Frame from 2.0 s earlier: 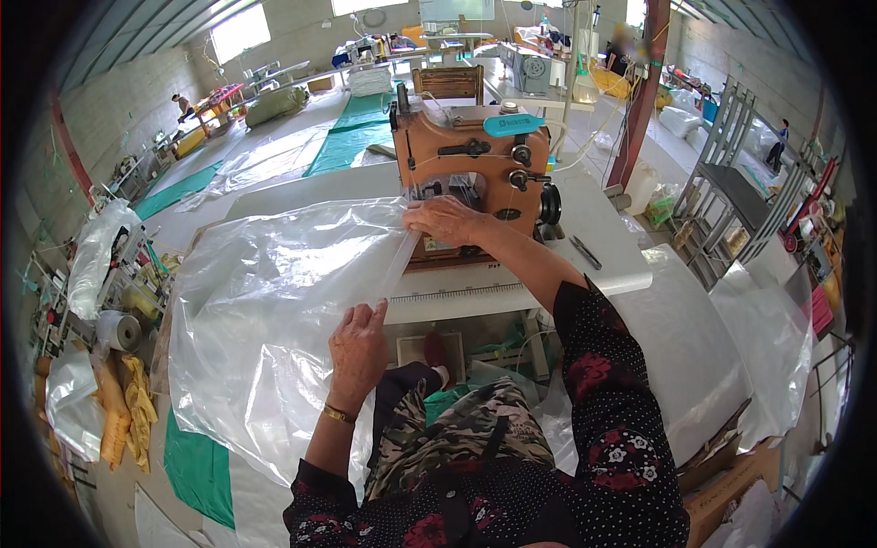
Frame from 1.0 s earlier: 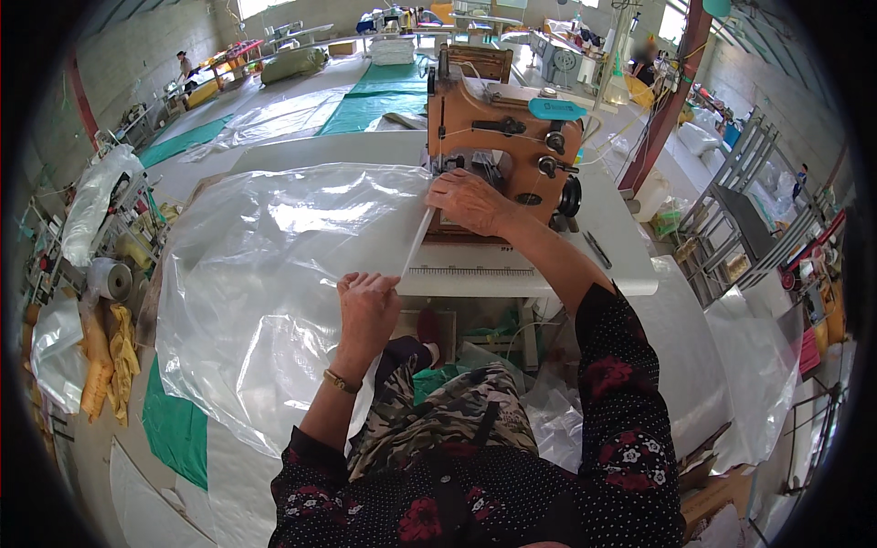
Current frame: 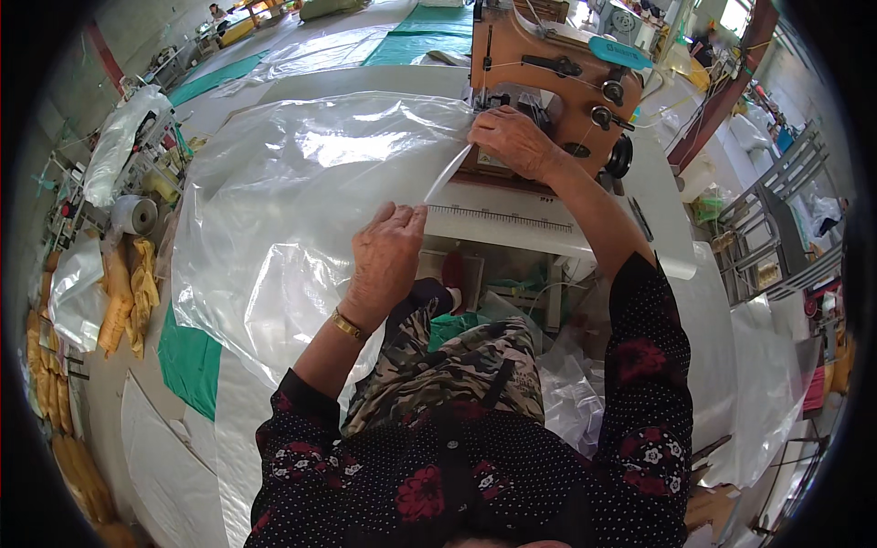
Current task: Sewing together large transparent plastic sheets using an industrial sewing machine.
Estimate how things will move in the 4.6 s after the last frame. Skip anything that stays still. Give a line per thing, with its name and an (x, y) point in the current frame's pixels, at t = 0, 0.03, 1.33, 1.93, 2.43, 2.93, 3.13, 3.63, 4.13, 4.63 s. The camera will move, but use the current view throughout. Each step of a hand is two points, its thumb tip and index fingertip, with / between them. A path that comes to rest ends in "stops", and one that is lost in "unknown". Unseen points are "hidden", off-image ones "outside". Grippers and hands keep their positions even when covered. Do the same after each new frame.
large transparent plastic sheet: (304, 219) (304, 220) (300, 225) (315, 236) (318, 230) (318, 227) (322, 221) (326, 217) (350, 192) (339, 220)
left hand: (411, 232)/(421, 207) (411, 233)/(422, 205) (429, 218)/(438, 194) (454, 235)/(459, 213) (450, 237)/(455, 217) (450, 239)/(456, 218) (450, 239)/(458, 219) (455, 236)/(462, 219) (467, 186)/(472, 169) (456, 223)/(446, 190)
right hand: (485, 144)/(477, 141) (485, 144)/(477, 141) (467, 133)/(466, 132) (479, 144)/(486, 130) (468, 147)/(478, 126) (474, 20)/(485, 3) outside (480, 184)/(490, 194) (481, 184)/(490, 197) (476, 191)/(481, 200)

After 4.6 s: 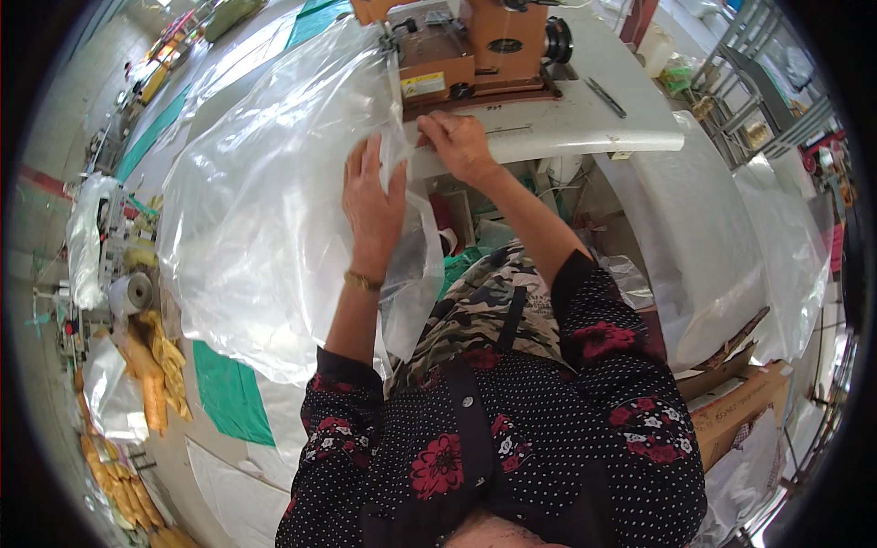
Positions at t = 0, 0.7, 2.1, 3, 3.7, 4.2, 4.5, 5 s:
large transparent plastic sheet: (288, 212) (290, 228) (296, 216) (283, 249) (279, 269) (280, 250) (270, 232) (284, 245)
left hand: (404, 166)/(381, 137) (405, 308)/(371, 278) (288, 230)/(265, 208) (356, 295)/(354, 290) (383, 310)/(385, 302) (374, 307)/(372, 304) (347, 321)/(344, 314) (396, 309)/(395, 304)
right hand: (416, 126)/(426, 133) (394, 273)/(399, 270) (391, 360)/(400, 371) (429, 300)/(431, 306) (396, 350)/(401, 343) (392, 338)/(399, 327) (329, 247)/(332, 237) (383, 253)/(378, 250)

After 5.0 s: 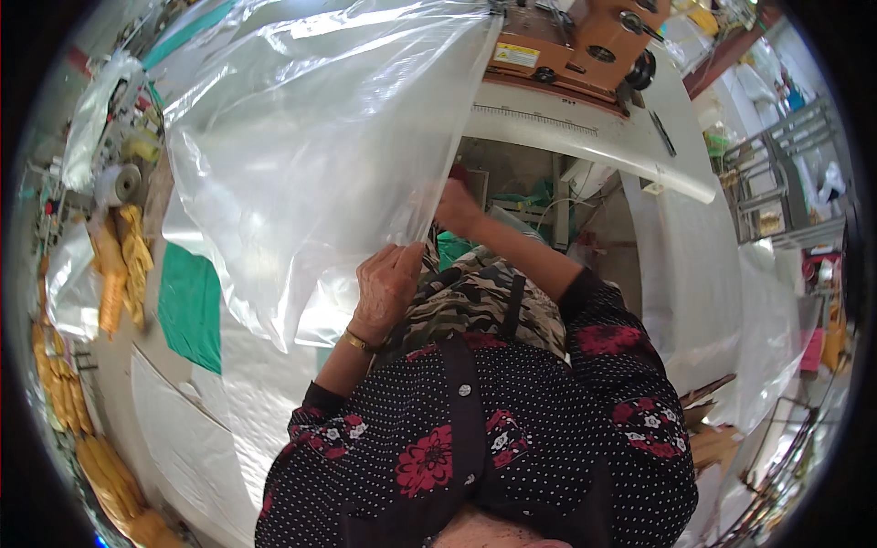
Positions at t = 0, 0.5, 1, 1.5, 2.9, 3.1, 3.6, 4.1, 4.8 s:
large transparent plastic sheet: (318, 158) (329, 188) (330, 198) (327, 199) (322, 163) (323, 157) (318, 140) (333, 140) (350, 100)
left hand: (417, 257)/(419, 251) (424, 262)/(428, 247) (429, 261)/(421, 231) (429, 239)/(425, 232) (409, 239)/(418, 212) (413, 236)/(418, 208) (410, 218)/(415, 206) (455, 242)/(461, 224) (466, 152)/(473, 144)
right hand: (413, 199)/(409, 195) (430, 215)/(425, 217) (451, 200)/(438, 187) (449, 214)/(440, 207) (439, 176)/(451, 152) (448, 162)/(461, 136) (466, 107)/(477, 84) (478, 73)/(487, 52) (482, 92)/(483, 73)

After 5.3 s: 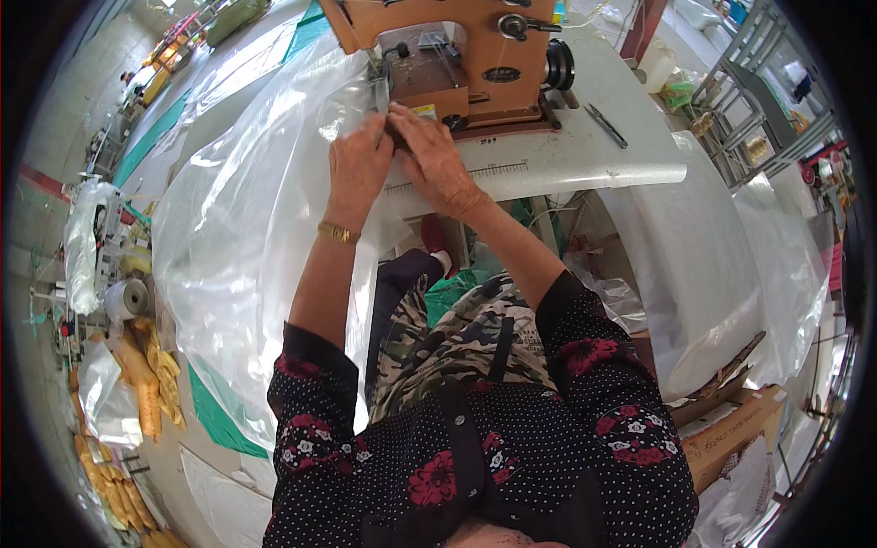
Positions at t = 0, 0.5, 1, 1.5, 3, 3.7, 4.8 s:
large transparent plastic sheet: (260, 226) (262, 257) (278, 268) (289, 279) (275, 296) (271, 287) (280, 275)
left hand: (384, 131)/(382, 127) (308, 200)/(301, 180) (316, 194)/(311, 176) (305, 204)/(308, 188) (370, 275)/(375, 269) (368, 279)/(373, 275) (380, 269)/(377, 267)
right hand: (402, 154)/(392, 119) (397, 166)/(399, 159) (346, 312)/(366, 309) (425, 371)/(425, 384) (380, 375)/(396, 372) (377, 367)/(392, 361) (393, 261)/(392, 251)

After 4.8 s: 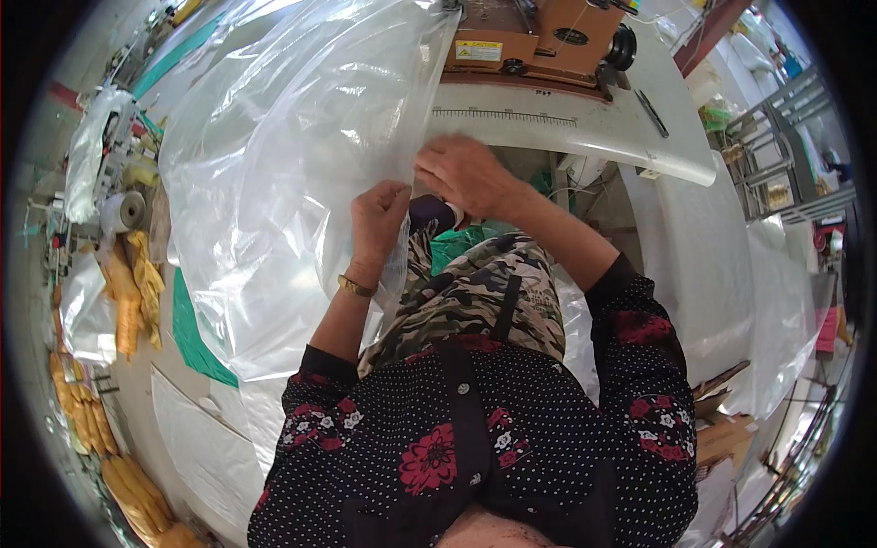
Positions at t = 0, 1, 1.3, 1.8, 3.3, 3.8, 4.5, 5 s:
large transparent plastic sheet: (302, 178) (300, 199) (296, 192) (291, 194) (301, 127) (307, 114) (309, 107) (326, 124)
left hand: (407, 192)/(404, 190) (407, 197)/(395, 169) (397, 193)/(396, 172) (413, 188)/(412, 173) (442, 103)/(440, 77) (449, 95)/(452, 79) (448, 70)/(445, 68) outside
right hand: (424, 184)/(424, 175) (423, 184)/(413, 183) (415, 167)/(420, 156) (430, 125)/(439, 104) (455, 51)/(449, 28) (458, 53)/(450, 29) unknown

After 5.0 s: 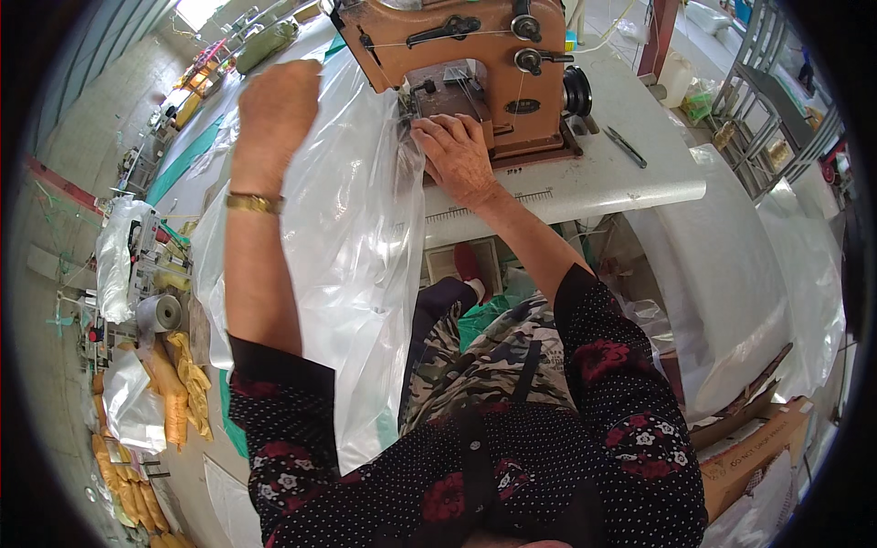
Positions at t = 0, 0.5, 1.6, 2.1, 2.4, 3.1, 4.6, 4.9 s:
large transparent plastic sheet: (326, 253) (326, 252) (331, 253) (333, 258) (330, 272) (309, 294) (350, 330) (323, 355)
left hand: (312, 84)/(313, 77) (284, 187)/(266, 183) (312, 226)/(307, 229) (307, 238)/(302, 242) (267, 304)/(270, 313) (421, 339)/(420, 310) (351, 444)/(350, 449) (246, 510)/(246, 511)
right hand: (424, 158)/(416, 132) (434, 155)/(416, 131) outside (338, 7)/outside (343, 34)/(342, 15) (421, 317)/(424, 309) (447, 324)/(461, 334) (519, 305)/(529, 314)

